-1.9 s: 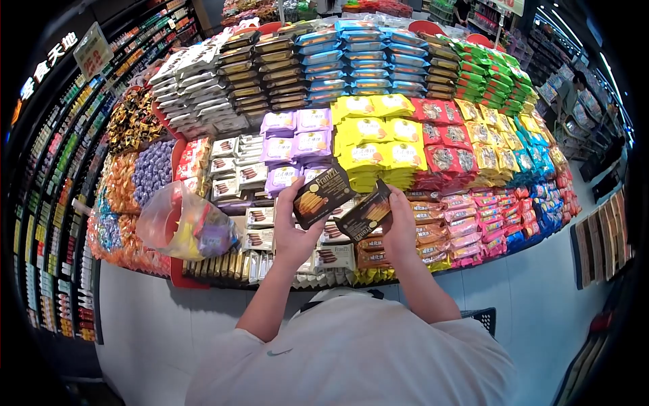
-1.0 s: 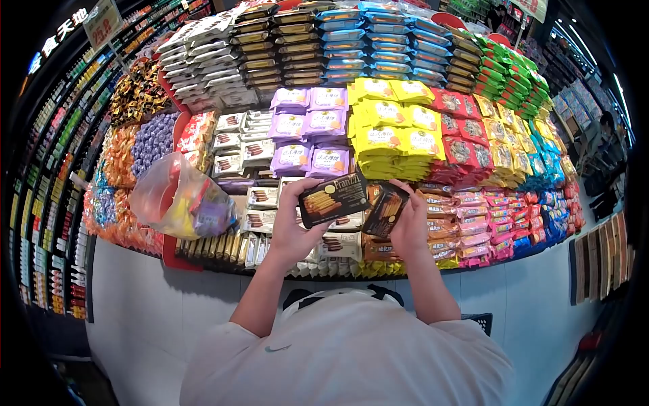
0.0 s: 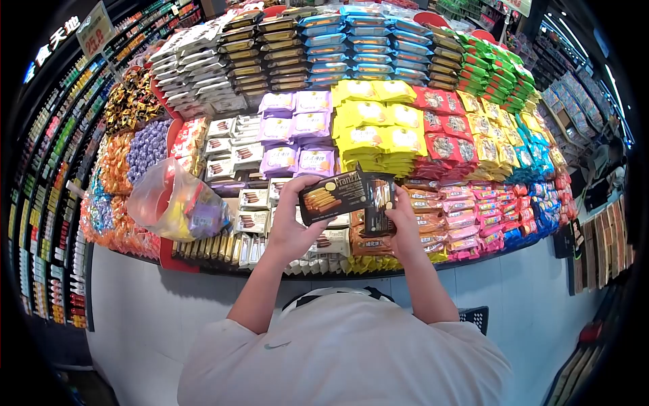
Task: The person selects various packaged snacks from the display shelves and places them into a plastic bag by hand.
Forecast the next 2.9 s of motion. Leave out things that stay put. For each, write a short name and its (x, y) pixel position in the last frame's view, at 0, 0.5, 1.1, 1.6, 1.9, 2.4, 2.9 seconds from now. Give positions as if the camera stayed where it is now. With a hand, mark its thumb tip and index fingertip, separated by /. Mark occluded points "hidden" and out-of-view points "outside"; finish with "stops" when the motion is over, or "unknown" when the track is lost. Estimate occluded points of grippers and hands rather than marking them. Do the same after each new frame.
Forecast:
black and gold biscuit packet: (334, 197) (347, 188) (249, 51) (233, 16) stops
black and gold biscuit packet: (379, 205) (385, 196) (424, 186) (446, 221) (442, 235) (415, 226) (397, 130)
left hand: (324, 217)/(314, 180) (342, 211)/(329, 168) (235, 72)/(234, 45) (224, 26)/(226, 14) (229, 26)/(233, 14) (230, 31)/(229, 16) (159, 89)/(153, 62)
right hand: (387, 205)/(386, 184) (394, 197)/(391, 180) (422, 197)/(427, 173) (451, 223)/(451, 208) (448, 239)/(447, 226) (417, 232)/(423, 217) (394, 141)/(405, 119)

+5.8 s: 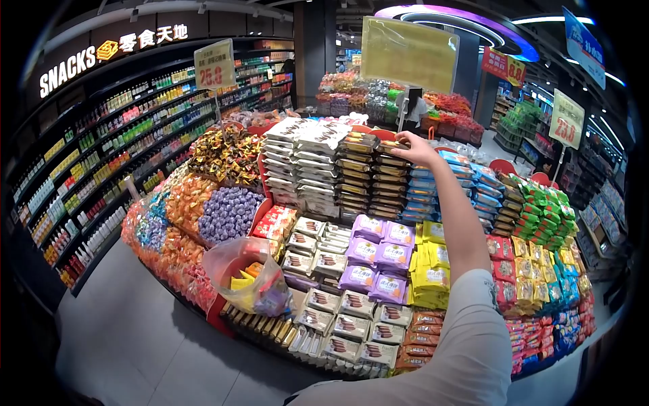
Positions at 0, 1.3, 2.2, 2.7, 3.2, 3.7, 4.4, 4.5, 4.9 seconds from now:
yellow snack packet: hidden hidden hidden (251, 292) (338, 291) (387, 317) (477, 284) (487, 270) (468, 256)
slim red snack bar: hidden hidden hidden (252, 248) (318, 326) (355, 323) (350, 303) (348, 305) (348, 323)
purple snack packet: hidden hidden hidden (255, 268) (352, 335) (376, 351) (342, 341) (338, 342) (336, 359)
left hand: outside/(256, 405) (239, 260)/(242, 251) (269, 291)/(263, 284) (242, 268)/(239, 255) (320, 326)/(334, 311) (365, 341)/(370, 327) (353, 320)/(361, 314) (349, 319)/(358, 314) (352, 338)/(358, 334)
right hand: (391, 151)/(397, 137) (468, 299)/(463, 286) (483, 335)/(478, 325) (482, 336)/(478, 328) (426, 336)/(421, 326) (392, 334)/(402, 317) (492, 286)/(494, 283) (502, 267)/(502, 266) (476, 246)/(484, 244)

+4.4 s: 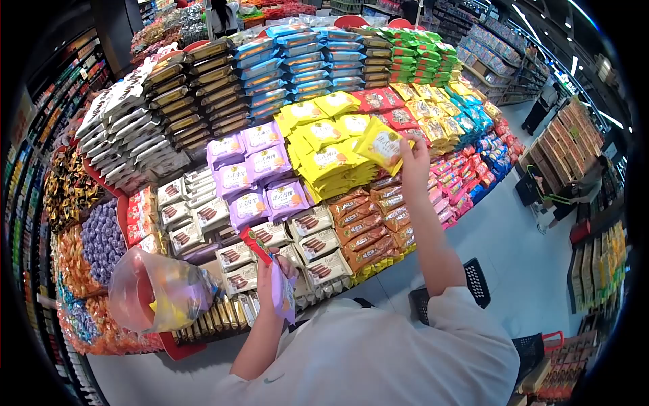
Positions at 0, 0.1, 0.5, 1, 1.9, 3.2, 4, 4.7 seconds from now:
yellow snack packet: (383, 145) (385, 125) (352, 121) stops
slim red snack bar: (257, 248) (256, 250) (272, 267) (267, 270) (377, 239) (464, 163) hidden hidden
purple snack packet: (282, 292) (279, 296) (293, 312) (285, 317) (309, 330) (463, 267) (463, 207) (465, 217)
left hand: (274, 263)/(276, 250) (270, 264)/(274, 253) (289, 281)/(291, 271) (281, 283)/(286, 275) (319, 303)/(333, 302) (455, 259)/(453, 255) (449, 209)/(446, 204) (451, 224)/(447, 220)
right hand: (403, 140)/(402, 136) (401, 116)/(400, 115) (356, 107)/(365, 101) (346, 128)/(345, 119) (378, 244)/(377, 235) (469, 161)/(470, 162) (470, 212)/(463, 209) (467, 215)/(462, 212)

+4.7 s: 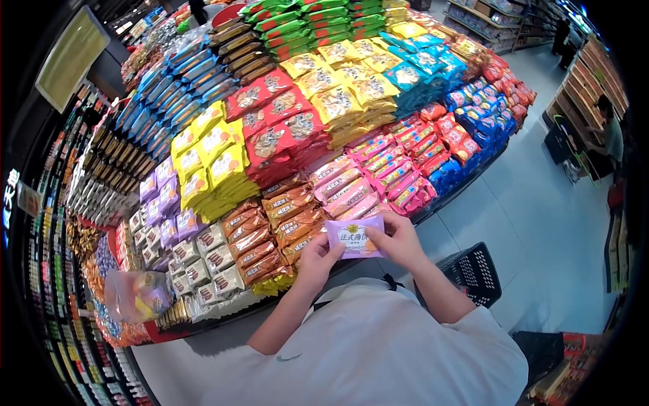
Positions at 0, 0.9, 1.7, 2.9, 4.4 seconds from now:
purple snack packet: (356, 238) (215, 215) (166, 229) stops
left hand: (343, 244)/(344, 236) (196, 233)/(199, 227) (168, 224)/(158, 219) (114, 313)/(112, 309) (96, 306)/(94, 299)
right hand: (366, 232)/(365, 226) (345, 234)/(339, 226) (217, 279)/(217, 268) (184, 279)/(181, 276) (146, 319)/(145, 314)

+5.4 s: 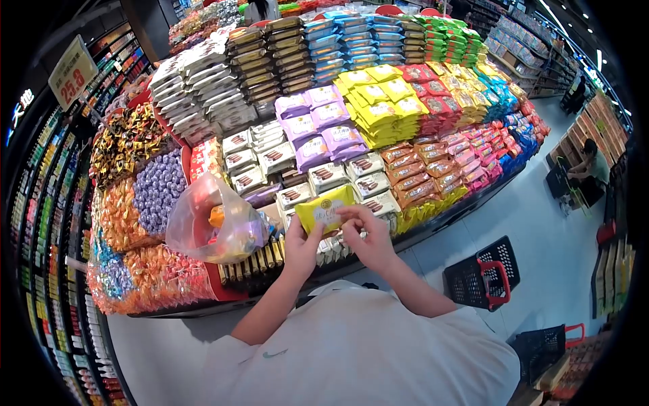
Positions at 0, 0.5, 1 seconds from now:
yellow snack packet: (328, 211) (333, 213) (380, 212)
left hand: (322, 224)/(314, 206) (315, 221)/(321, 209) (378, 233)/(373, 211)
right hand: (344, 226)/(341, 211) (356, 220)/(353, 223) (394, 214)/(389, 219)

